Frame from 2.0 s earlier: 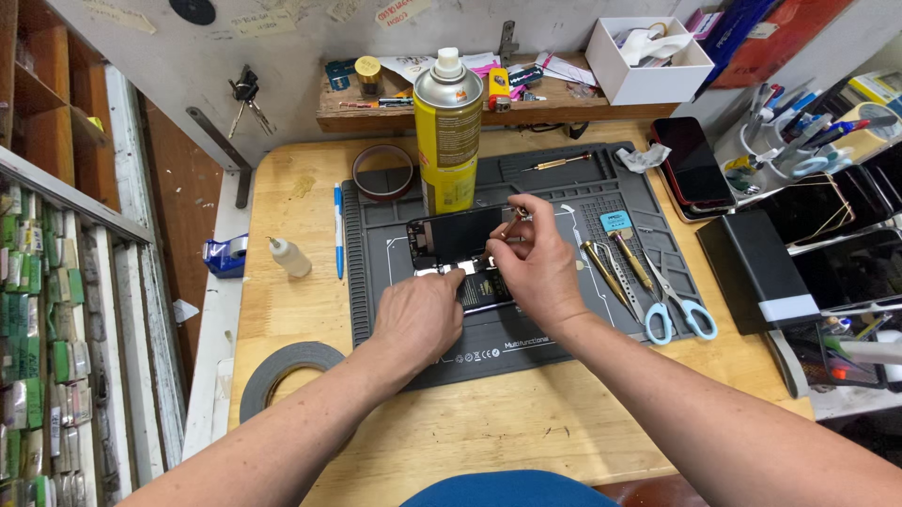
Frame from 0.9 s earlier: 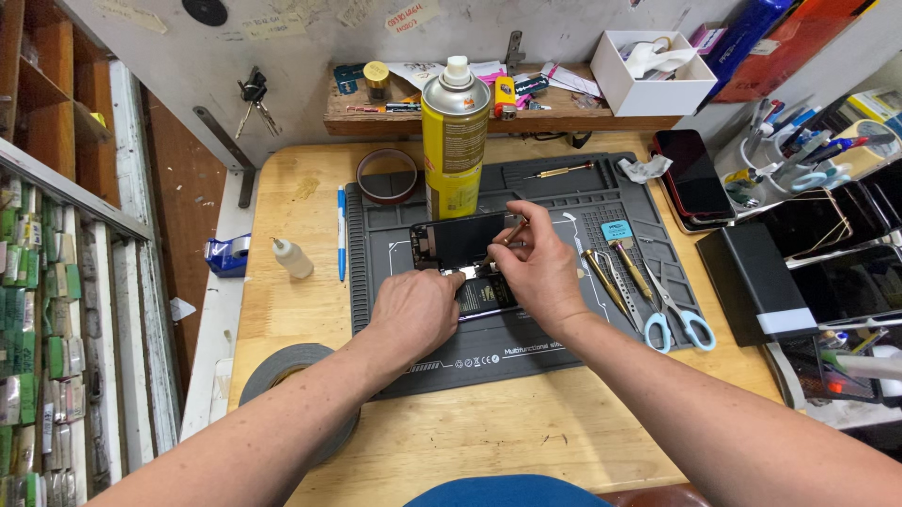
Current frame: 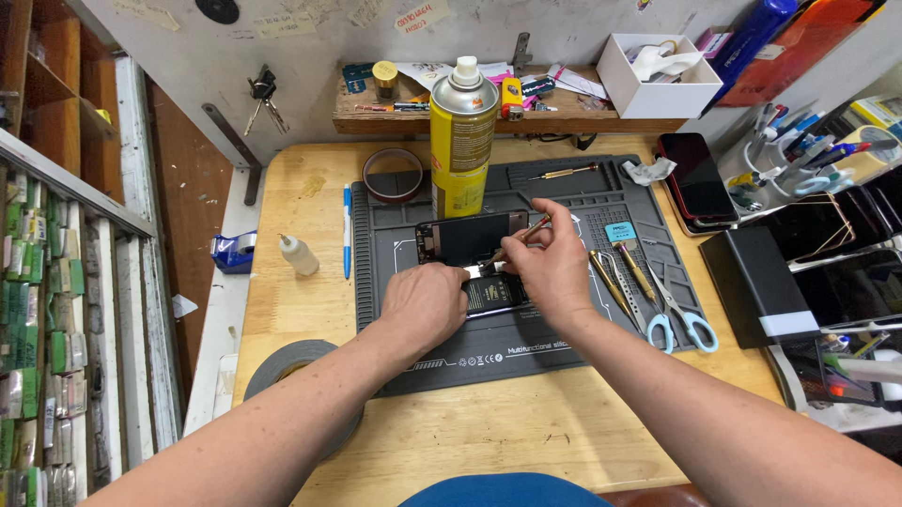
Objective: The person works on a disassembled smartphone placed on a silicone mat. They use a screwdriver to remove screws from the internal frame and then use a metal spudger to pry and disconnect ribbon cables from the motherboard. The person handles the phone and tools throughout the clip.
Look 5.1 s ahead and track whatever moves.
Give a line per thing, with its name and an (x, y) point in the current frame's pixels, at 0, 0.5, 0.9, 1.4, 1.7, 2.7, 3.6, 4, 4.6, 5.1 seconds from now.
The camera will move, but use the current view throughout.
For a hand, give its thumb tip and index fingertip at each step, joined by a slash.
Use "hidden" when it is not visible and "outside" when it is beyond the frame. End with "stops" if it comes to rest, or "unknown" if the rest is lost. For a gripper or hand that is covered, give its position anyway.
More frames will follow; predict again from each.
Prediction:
gold precision screwdriver with copper-red cap: (517, 241) (520, 243) (526, 235) (525, 230) (525, 232) (525, 232) (501, 242) (503, 243) (500, 243) (485, 244)
left hand: (455, 293)/(463, 285) (456, 291)/(457, 285) (480, 270)/(470, 258) (483, 260)/(473, 259) (482, 260)/(472, 262) (477, 264)/(468, 256) (452, 295)/(466, 277) stops
right hand: (507, 241)/(533, 204) (510, 239)/(538, 208) (528, 218)/(555, 202) (530, 215)/(555, 194) (529, 217)/(553, 195) (527, 222)/(554, 195) (495, 248)/(504, 209) (497, 248)/(506, 208) (492, 249)/(499, 212) (480, 253)/(483, 222)

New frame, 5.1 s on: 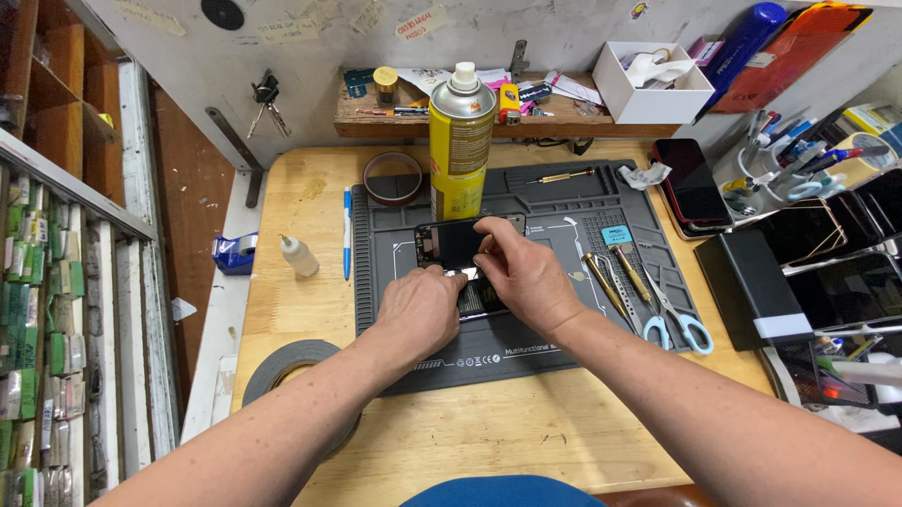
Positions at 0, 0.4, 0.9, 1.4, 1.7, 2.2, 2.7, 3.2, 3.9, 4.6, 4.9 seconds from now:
gold precision screwdriver with copper-red cap: (483, 249) (479, 251) (480, 246) (473, 250) hidden hidden hidden hidden (484, 249) (395, 252) (397, 241)
left hand: (447, 299)/(463, 280) (447, 300)/(461, 282) (450, 300)/(461, 284) (447, 303)/(457, 284) (447, 302)/(457, 285) (448, 301)/(458, 283) (451, 300)/(458, 284) (448, 304)/(457, 284) (447, 305)/(455, 283) (396, 293)/(396, 295) (391, 292)/(391, 290)
right hand: (478, 258)/(481, 228) (479, 266)/(471, 227) (483, 260)/(472, 219) (479, 261)/(464, 224) (473, 264)/(460, 227) (478, 266)/(464, 225) (476, 261)/(468, 224) (479, 260)/(470, 225) (484, 262)/(484, 216) (400, 255)/(404, 248) (404, 237)/(410, 218)

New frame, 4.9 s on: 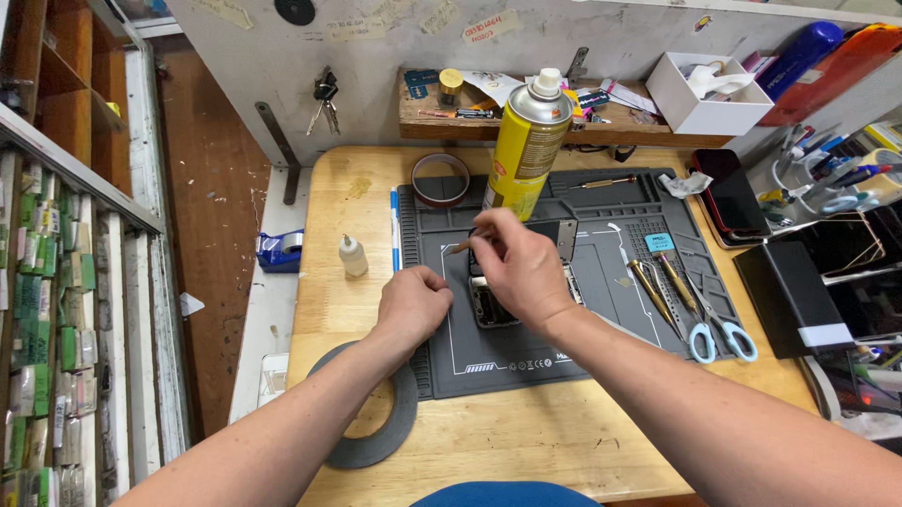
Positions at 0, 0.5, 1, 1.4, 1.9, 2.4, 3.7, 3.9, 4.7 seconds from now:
gold precision screwdriver with copper-red cap: (467, 244) (563, 239) (604, 238) (604, 220) (592, 222) (597, 222) stops
left hand: (444, 294)/(442, 292) (506, 276)/(494, 256) (559, 275)/(541, 254) (576, 267)/(558, 256) (560, 263)/(547, 257) (562, 260)/(547, 255) (562, 258)/(549, 261) stops
right hand: (474, 240)/(481, 221) (580, 231)/(594, 203) (614, 223)/(613, 222) (615, 214)/(620, 208) (602, 217)/(630, 194) (603, 212)/(632, 194) (597, 214)/(633, 185) stops

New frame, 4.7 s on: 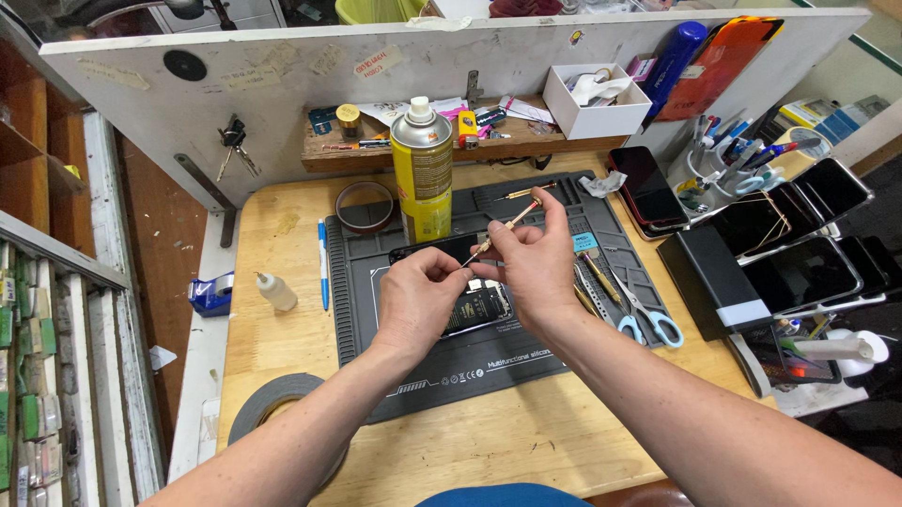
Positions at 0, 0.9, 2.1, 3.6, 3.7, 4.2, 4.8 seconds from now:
gold precision screwdriver with copper-red cap: (502, 232) (497, 239) (467, 264) (461, 267) (460, 268) (443, 275) (471, 262)
left hand: (468, 272)/(457, 277) (466, 277)/(455, 282) (438, 333)/(432, 299) (439, 332)/(433, 304) (438, 332)/(431, 308) (436, 332)/(430, 311) (439, 319)/(434, 293)
right hand: (494, 225)/(530, 192) (491, 232)/(527, 198) (460, 271)/(470, 244) (458, 270)/(463, 237) (456, 273)/(459, 237) (438, 290)/(437, 259) (469, 260)/(476, 222)

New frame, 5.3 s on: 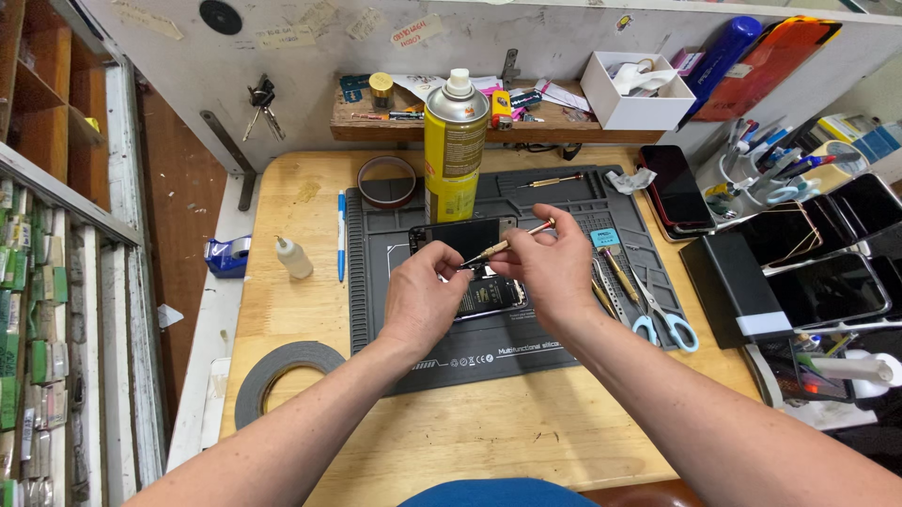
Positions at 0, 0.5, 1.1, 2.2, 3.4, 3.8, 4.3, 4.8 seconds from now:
gold precision screwdriver with copper-red cap: (509, 242) (508, 241) (508, 241) (504, 244) (473, 260) (489, 253) stops
left hand: (467, 273)/(458, 268) (462, 268)/(456, 271) (461, 269)/(455, 273) (460, 271)/(452, 277) (439, 304)/(441, 297) (440, 306)/(442, 300) (437, 289)/(443, 287) (439, 288)/(446, 287)
right hand: (510, 231)/(531, 209) (506, 229)/(529, 205) (506, 229)/(530, 206) (504, 231)/(526, 207) (476, 259)/(482, 227) (492, 251)/(498, 218) stops

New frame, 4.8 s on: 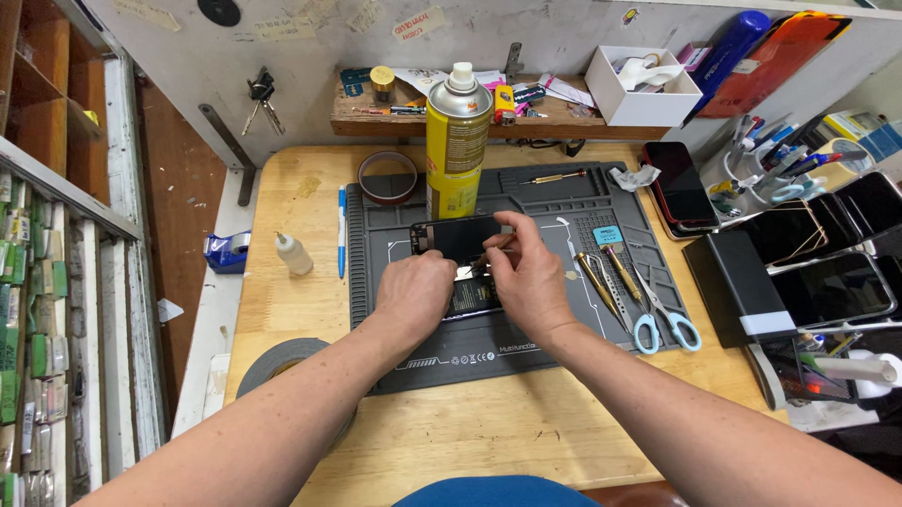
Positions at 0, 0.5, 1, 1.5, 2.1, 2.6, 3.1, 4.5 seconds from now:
gold precision screwdriver with copper-red cap: (489, 251) (487, 256) (507, 250) stops
left hand: (439, 285)/(446, 284) (440, 284)/(449, 283) (463, 278)/(455, 266) (465, 274)/(456, 273) stops
right hand: (494, 250)/(501, 217) (490, 254)/(496, 220) (507, 239)/(525, 217) (511, 237)/(527, 219) (508, 237)/(523, 217) (508, 236)/(523, 216) (508, 239)/(523, 218) (505, 241)/(540, 212)

